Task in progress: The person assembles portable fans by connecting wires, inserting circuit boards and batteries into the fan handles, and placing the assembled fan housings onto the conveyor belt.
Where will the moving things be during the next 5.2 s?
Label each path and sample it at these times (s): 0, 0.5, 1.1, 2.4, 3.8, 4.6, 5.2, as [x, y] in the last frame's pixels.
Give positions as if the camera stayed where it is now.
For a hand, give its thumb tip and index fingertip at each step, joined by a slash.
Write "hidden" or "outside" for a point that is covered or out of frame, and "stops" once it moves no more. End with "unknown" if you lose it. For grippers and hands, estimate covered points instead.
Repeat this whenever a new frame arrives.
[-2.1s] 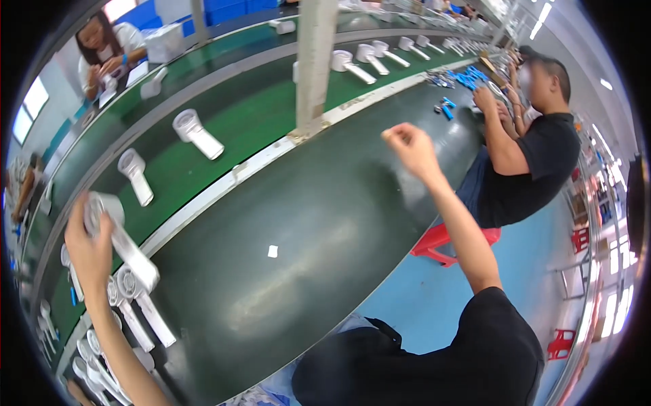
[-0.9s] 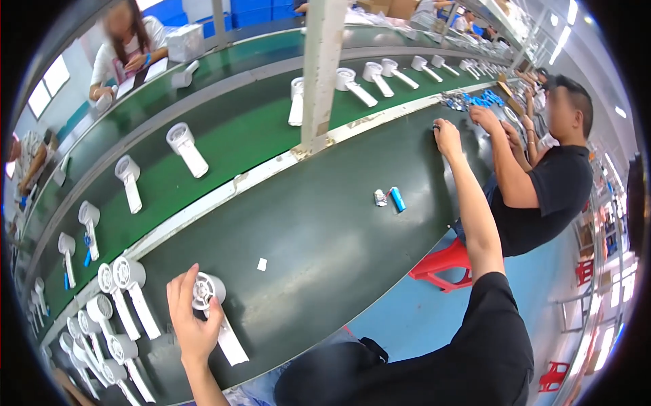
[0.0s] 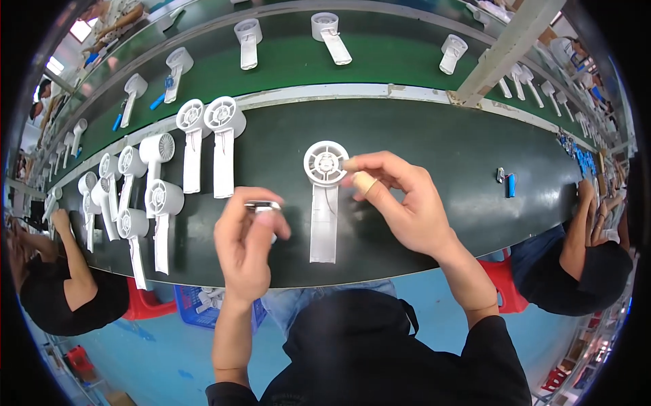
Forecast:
white fan housing: [324, 191] [324, 191] [324, 191] [319, 186] [313, 197] [198, 56] [215, 65]
white fan housing: [248, 41] [248, 41] [248, 41] [248, 41] [248, 41] [189, 60] [164, 46]
blue battery with circuit board: [262, 207] [297, 211] hidden [287, 204] [308, 202] [189, 71] [189, 71]
left hand: [282, 213]/[280, 203] [313, 203]/[313, 199] [312, 212]/[323, 190] [287, 206]/[284, 173] [303, 211]/[305, 186] [179, 69]/[171, 74] [156, 71]/[156, 80]
right hand: [356, 185]/[343, 168] [339, 204]/[337, 190] [330, 215]/[327, 179] [325, 199]/[323, 191] [332, 221]/[341, 191] [216, 69]/[228, 53] [511, 145]/[512, 146]

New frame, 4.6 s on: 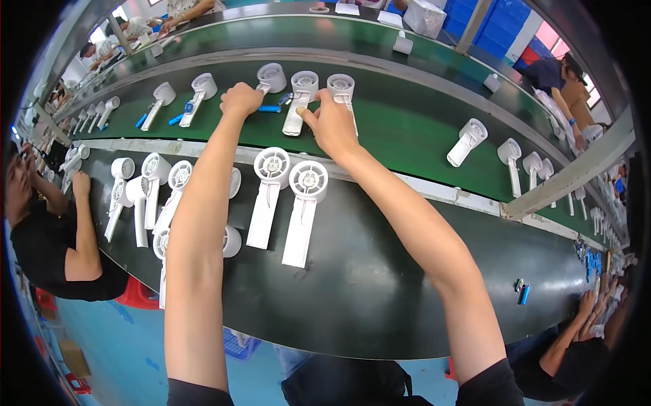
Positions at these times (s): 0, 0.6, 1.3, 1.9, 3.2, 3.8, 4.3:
white fan housing: [300, 98] [361, 160] stops
white fan housing: [267, 81] [254, 59] [431, 282] [431, 282] [427, 276] stops
blue battery with circuit board: [523, 291] [523, 291] [501, 297] [409, 313] [387, 283] [402, 287] [402, 286]
left hand: [258, 89]/[247, 89] [236, 83]/[233, 93] [402, 315]/[401, 295] [411, 301]/[423, 287] [389, 289]/[392, 270] [397, 297]/[402, 273] [394, 295]/[401, 274]
right hand: [304, 111]/[319, 97] [539, 259]/[539, 259] [503, 292]/[504, 288] [446, 298]/[447, 281] [411, 286]/[414, 280] [411, 288]/[416, 282] [412, 286]/[418, 283]

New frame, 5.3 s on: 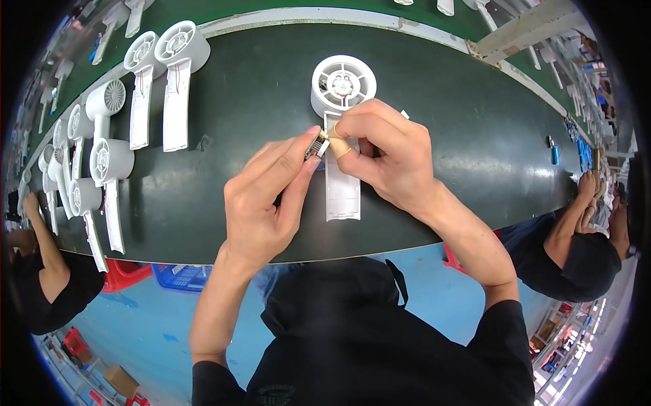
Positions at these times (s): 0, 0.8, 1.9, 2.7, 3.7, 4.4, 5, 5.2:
white fan housing: [343, 122] [341, 128] outside stops
white fan housing: [136, 13] [136, 13] [113, 10] [340, 106] [360, 106] stops
blue battery with circuit board: [317, 149] [312, 145] [128, 19] stops
blue battery with circuit board: [553, 151] [553, 151] [553, 151] [548, 149] [372, 149] [306, 119] [322, 129] [328, 123]
left hand: [309, 161]/[314, 131] [301, 155]/[312, 123] [113, 18]/[105, 27] [349, 154]/[325, 98] [368, 137]/[371, 87] [331, 118]/[332, 120] [325, 137]/[323, 102] [326, 137]/[326, 101]
right hand: [342, 147]/[338, 131] [345, 173]/[372, 153] outside [549, 157]/[552, 145] [402, 186]/[413, 140] [354, 132]/[355, 117] [348, 123]/[353, 113] [344, 125]/[352, 115]

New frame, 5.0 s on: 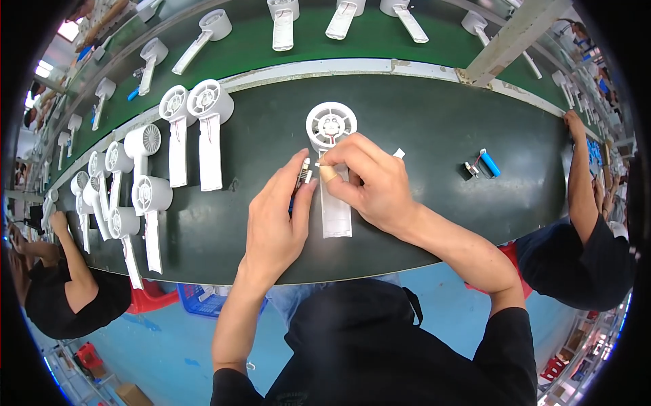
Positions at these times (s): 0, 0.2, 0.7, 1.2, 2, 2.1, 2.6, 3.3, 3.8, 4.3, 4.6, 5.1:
white fan housing: [333, 157] [329, 158] [331, 157] [334, 159] [199, 29] [200, 32] [185, 40] stops
white fan housing: [203, 38] [203, 38] [203, 38] [203, 38] [203, 38] [203, 38] [142, 42] [400, 159] [400, 159] [400, 159] [385, 152] [381, 148]
blue battery with circuit board: [302, 179] [306, 172] [310, 173] [316, 183] [150, 40] [164, 43] [161, 69] stops
blue battery with circuit board: [482, 164] [482, 164] [482, 164] [482, 164] [482, 164] [482, 164] [484, 170] [487, 178] [344, 238] [343, 208] [342, 193] [341, 172]
left hand: [307, 184]/[303, 154] [308, 184]/[305, 152] [311, 187]/[310, 157] [314, 191]/[316, 172] [180, 41]/[180, 34] [183, 45]/[184, 38] [139, 73]/[138, 72] [332, 206]/[322, 191] [343, 179]/[350, 163] [360, 181]/[358, 180] [336, 175]/[341, 164] [340, 179]/[342, 151]
right hand: [325, 170]/[327, 161] [321, 172]/[326, 163] [327, 172]/[331, 163] [332, 178]/[330, 171] [204, 44]/[219, 21] [207, 44]/[219, 24] [287, 44]/[299, 34] [480, 190]/[479, 165] [417, 166]/[404, 143] [385, 169]/[370, 156] [359, 174]/[355, 164] [361, 166]/[366, 158]

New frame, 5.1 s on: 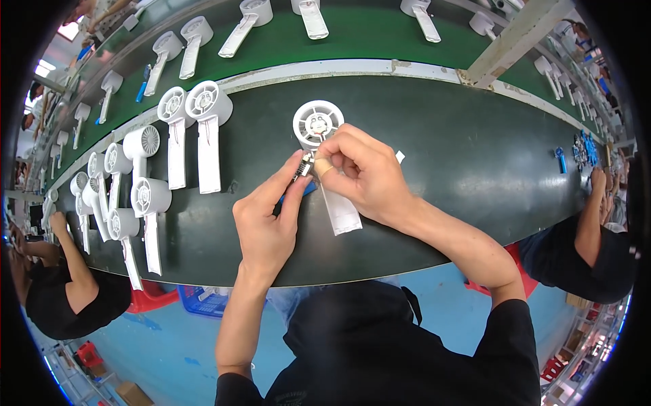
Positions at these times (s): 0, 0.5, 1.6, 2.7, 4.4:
white fan housing: [325, 152] [328, 157] [308, 171] [142, 62] [142, 62]
white fan housing: [193, 43] [193, 43] [193, 43] [169, 56] hidden
white fan housing: [310, 15] [310, 15] [310, 15] [252, 15] [420, 57]
blue battery with circuit board: [305, 174] [312, 164] [289, 179] [128, 100] [128, 100]
left hand: [303, 180]/[302, 154] [304, 177]/[306, 150] [293, 172]/[298, 151] [160, 73]/[163, 77] [267, 320]/[259, 316]
right hand: [321, 168]/[325, 160] [324, 164]/[329, 159] [337, 179]/[346, 144] [260, 16]/[277, 11] [432, 81]/[428, 83]

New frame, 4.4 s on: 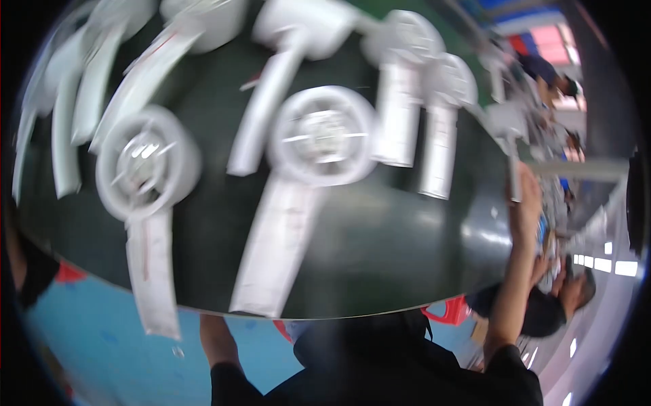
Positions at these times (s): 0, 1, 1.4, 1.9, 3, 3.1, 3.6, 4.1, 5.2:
blue battery with circuit board: hidden [515, 223] [505, 248] [562, 284] [514, 222] [512, 219] [515, 226] [513, 219] [495, 204]
left hand: [218, 314]/[207, 307] [490, 240]/[496, 196] [516, 274]/[531, 262] [526, 251]/[525, 237] [491, 201]/[484, 201] [487, 205]/[479, 197] [481, 206]/[489, 192] [480, 212]/[496, 195] [489, 203]/[490, 194]
right hand: [524, 171]/[513, 166] [518, 230]/[525, 221] [527, 261]/[533, 215] [512, 227]/[511, 213] [481, 208]/[490, 202] [481, 207]/[491, 203] [489, 210]/[495, 203] [488, 210]/[492, 205] [483, 225]/[494, 201]

